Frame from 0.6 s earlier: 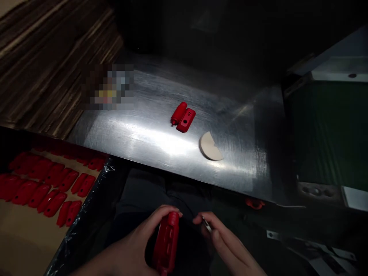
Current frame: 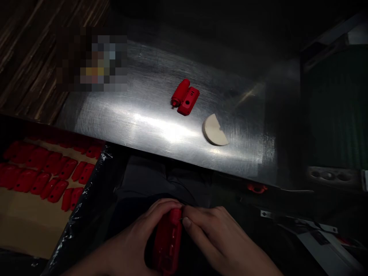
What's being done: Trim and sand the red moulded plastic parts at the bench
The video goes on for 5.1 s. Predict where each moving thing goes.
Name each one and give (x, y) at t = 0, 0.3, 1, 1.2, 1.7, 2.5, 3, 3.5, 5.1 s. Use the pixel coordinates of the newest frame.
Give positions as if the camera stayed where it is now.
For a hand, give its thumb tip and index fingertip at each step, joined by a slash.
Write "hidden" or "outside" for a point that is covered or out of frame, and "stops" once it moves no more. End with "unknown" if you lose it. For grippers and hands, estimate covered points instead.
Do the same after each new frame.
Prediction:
red moulded plastic part: (168, 241) (169, 241) (171, 253) (171, 254) (170, 253) (170, 252) (170, 252) (174, 252) (142, 195)
left hand: outside/(178, 205) outside/(177, 206) outside/(184, 216) outside/(184, 220) outside/(183, 219) outside/(184, 216) outside/(183, 217) outside/(188, 218) (127, 185)/(153, 148)
right hand: (182, 219)/(183, 236) (184, 221)/(183, 236) (186, 233)/(188, 253) (187, 234)/(187, 253) (186, 233)/(187, 254) (186, 231)/(183, 249) (186, 231)/(183, 251) (192, 227)/(201, 248) (242, 180)/(236, 179)

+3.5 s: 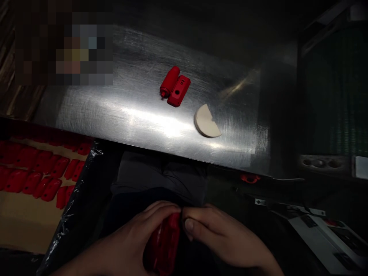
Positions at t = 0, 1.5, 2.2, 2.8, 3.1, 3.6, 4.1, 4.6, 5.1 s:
red moulded plastic part: (164, 244) (119, 192) (134, 138) (139, 138) (136, 137) (134, 137) (133, 136) (125, 142) (146, 132)
slim metal craft knife: hidden (251, 188) (261, 137) stops
beige half-round sanding pad: (206, 123) (206, 123) (202, 118) (175, 152) (177, 145) (176, 143) (173, 147) (207, 125) (212, 126)
left hand: outside/(178, 211) (101, 182)/(137, 142) (140, 154)/(131, 113) (167, 159)/(133, 113) (163, 159)/(128, 111) (156, 159)/(126, 113) (154, 158)/(127, 113) (123, 176)/(110, 108) (126, 161)/(111, 136)
right hand: (181, 220)/(191, 239) (232, 171)/(228, 171) (201, 125)/(207, 117) (174, 155)/(174, 146) (172, 155)/(172, 148) (170, 153)/(169, 144) (166, 158)/(166, 148) (213, 124)/(220, 119) (150, 130)/(144, 139)

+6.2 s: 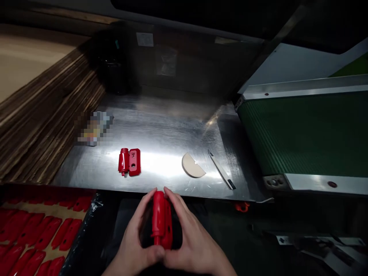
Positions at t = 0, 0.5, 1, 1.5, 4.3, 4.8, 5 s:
red moulded plastic part: (162, 220) (159, 226) (162, 233) (166, 244) (158, 220) (151, 209) (152, 203)
slim metal craft knife: (221, 170) (220, 167) (220, 161) (203, 216) (220, 167) stops
left hand: (159, 252)/(153, 192) (161, 262)/(159, 195) (171, 273)/(158, 199) outside/(167, 204) (155, 216)/(162, 199) (143, 195)/(147, 184) (149, 223)/(142, 181)
right hand: (159, 264)/(161, 189) (219, 169)/(219, 168) (222, 164)/(222, 164) (201, 212)/(197, 226) (217, 169)/(212, 165) (188, 170)/(191, 158) (185, 172)/(189, 159)

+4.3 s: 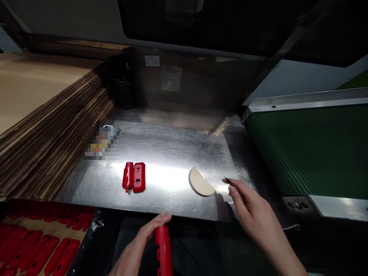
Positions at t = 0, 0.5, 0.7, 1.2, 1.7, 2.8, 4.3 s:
red moulded plastic part: (164, 251) (156, 234) (158, 228) (149, 223) (144, 222) (141, 224) (163, 232)
beige half-round sanding pad: (200, 183) (194, 180) (195, 181) (197, 201) (178, 229) (170, 242) (192, 180)
left hand: (161, 245)/(169, 222) (147, 217)/(152, 202) (154, 256)/(147, 199) (165, 251)/(137, 200) (164, 244)/(134, 201) (160, 247)/(132, 203) (169, 249)/(160, 205)
right hand: (228, 187)/(222, 182) (195, 186)/(198, 173) (192, 189)/(197, 174) (192, 206)/(193, 208) (175, 238)/(174, 241) (170, 245)/(169, 249) (183, 212)/(183, 223)

